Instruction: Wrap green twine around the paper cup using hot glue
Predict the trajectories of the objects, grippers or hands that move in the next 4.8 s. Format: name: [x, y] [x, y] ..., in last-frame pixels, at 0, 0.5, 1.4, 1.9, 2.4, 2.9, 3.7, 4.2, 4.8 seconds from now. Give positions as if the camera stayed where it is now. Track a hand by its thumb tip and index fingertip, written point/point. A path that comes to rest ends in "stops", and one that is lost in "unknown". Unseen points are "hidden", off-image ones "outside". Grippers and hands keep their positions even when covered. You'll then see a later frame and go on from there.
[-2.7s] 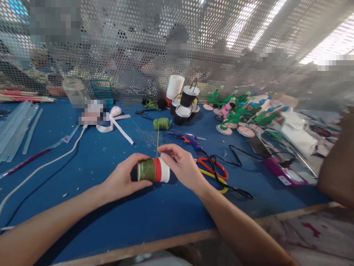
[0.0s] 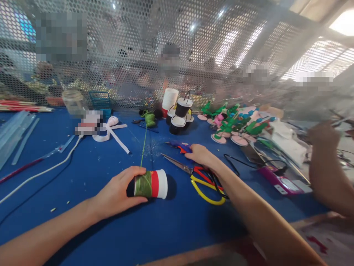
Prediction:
paper cup wrapped in green twine: [150, 184] [146, 175] [144, 173] [144, 173] [144, 172] [145, 173] [145, 174] [144, 172] [146, 176]
blue hot glue gun: [183, 148] [177, 150] [177, 173] [177, 173] [176, 180] [178, 177] [179, 175] [178, 180] [180, 173]
left hand: [143, 196]/[145, 173] [140, 185]/[142, 168] [139, 182]/[141, 165] [139, 181]/[142, 165] [140, 183]/[140, 162] [141, 182]/[140, 161] [139, 184]/[142, 165] [139, 182]/[140, 162] [139, 184]/[143, 167]
right hand: [186, 155]/[188, 156] [175, 163]/[174, 164] [175, 183]/[183, 195] [175, 184]/[174, 182] [177, 188]/[179, 191] [178, 186]/[182, 191] [177, 184]/[180, 187] [178, 187]/[182, 192] [177, 181]/[177, 183]

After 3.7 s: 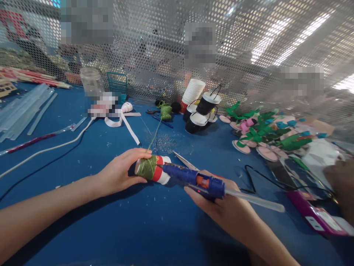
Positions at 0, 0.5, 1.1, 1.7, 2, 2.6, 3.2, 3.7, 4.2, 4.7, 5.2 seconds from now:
paper cup wrapped in green twine: [153, 168] [152, 166] [154, 170] [153, 168] [153, 166] [154, 172] [153, 168] [152, 166] [155, 171] [157, 174] [160, 178]
blue hot glue gun: [198, 181] [194, 186] [199, 178] [198, 182] [195, 187] [199, 176] [199, 148] [189, 140] [193, 144] stops
left hand: [145, 177]/[151, 157] [145, 175]/[150, 154] [145, 177]/[152, 160] [145, 177]/[150, 157] [145, 176]/[148, 153] [146, 178]/[153, 161] [144, 174]/[151, 159] [142, 172]/[150, 157] [146, 177]/[155, 164] [152, 186]/[154, 159] [152, 191]/[156, 166]
right hand: [190, 188]/[192, 192] [189, 191]/[193, 198] [190, 185]/[189, 186] [190, 188]/[189, 189] [189, 194]/[191, 198] [192, 185]/[188, 185] [190, 160]/[194, 160] [182, 140]/[189, 149] [145, 146]/[144, 150] [166, 136]/[167, 144] [160, 142]/[162, 150]

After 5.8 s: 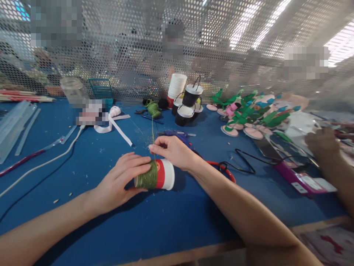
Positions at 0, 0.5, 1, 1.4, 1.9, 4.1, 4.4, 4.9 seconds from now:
paper cup wrapped in green twine: [155, 174] [155, 174] [152, 169] [149, 167] [155, 180] [146, 167] stops
blue hot glue gun: [182, 137] [182, 137] [182, 137] [182, 137] [182, 137] hidden [182, 163] [183, 169]
left hand: [146, 185]/[150, 169] [139, 178]/[151, 173] [140, 176]/[149, 168] [149, 182]/[143, 151] [152, 195]/[149, 163] [143, 176]/[144, 154] stops

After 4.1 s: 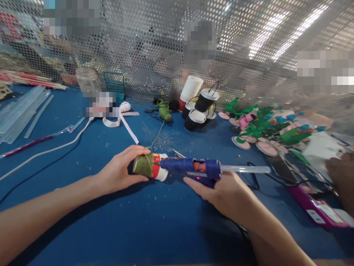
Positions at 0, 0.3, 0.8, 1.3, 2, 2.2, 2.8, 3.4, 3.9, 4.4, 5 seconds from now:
paper cup wrapped in green twine: [151, 166] [151, 166] [151, 166] [151, 166] [152, 170] [152, 169] [153, 173] [154, 173] [153, 172] [153, 170] [151, 167]
blue hot glue gun: hidden [196, 170] [194, 175] [193, 177] [198, 168] [200, 171] [198, 164] [202, 168] [201, 168] [200, 172] [199, 176]
left hand: [147, 176]/[150, 153] [147, 176]/[150, 153] [147, 177]/[150, 153] [147, 176]/[150, 153] [146, 177]/[152, 159] [146, 178]/[153, 160] [147, 180]/[155, 164] [147, 180]/[155, 164] [147, 178]/[154, 163] [147, 181]/[152, 159] [148, 179]/[149, 155]

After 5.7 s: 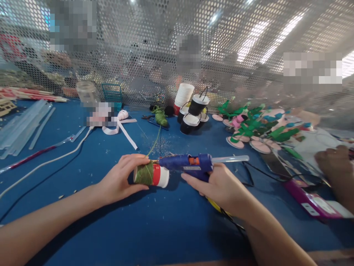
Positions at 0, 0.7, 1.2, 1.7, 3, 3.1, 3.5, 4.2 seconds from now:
paper cup wrapped in green twine: [152, 174] [150, 173] [149, 172] [152, 176] [161, 185] stops
blue hot glue gun: [190, 163] [188, 144] [185, 143] [195, 149] stops
left hand: [147, 185]/[150, 162] [145, 181]/[150, 164] [143, 180]/[149, 164] [147, 182]/[153, 167] [154, 201]/[157, 173] [154, 200]/[158, 173] [151, 191]/[161, 180] [151, 191]/[158, 167]
right hand: [182, 173]/[183, 177] [183, 152]/[189, 156] [187, 143]/[191, 150] [145, 149]/[147, 156] [156, 151]/[160, 158] [155, 152]/[160, 159] [154, 157]/[160, 163] [156, 158]/[162, 165]

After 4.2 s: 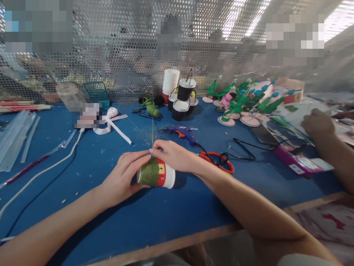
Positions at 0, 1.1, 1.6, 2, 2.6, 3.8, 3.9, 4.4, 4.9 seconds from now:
paper cup wrapped in green twine: [156, 173] [157, 170] [155, 168] [155, 165] [155, 166] [160, 180] [159, 180] [151, 168] [148, 162]
blue hot glue gun: [184, 132] [184, 132] [184, 132] [184, 132] [181, 132] [135, 129] [138, 127] [188, 122] [187, 147]
left hand: [149, 182]/[152, 157] [148, 179]/[154, 163] [147, 176]/[153, 160] [148, 174]/[150, 155] [147, 175]/[149, 156] [150, 190]/[158, 165] [149, 189]/[156, 167] [142, 176]/[147, 159] [138, 168]/[144, 155]
right hand: [149, 150]/[156, 156] [150, 149]/[157, 155] [148, 149]/[154, 153] [174, 122]/[176, 128] [182, 139]/[187, 138] [140, 141]/[143, 138] [145, 140]/[148, 135] [184, 137]/[184, 137] [179, 162]/[179, 162]

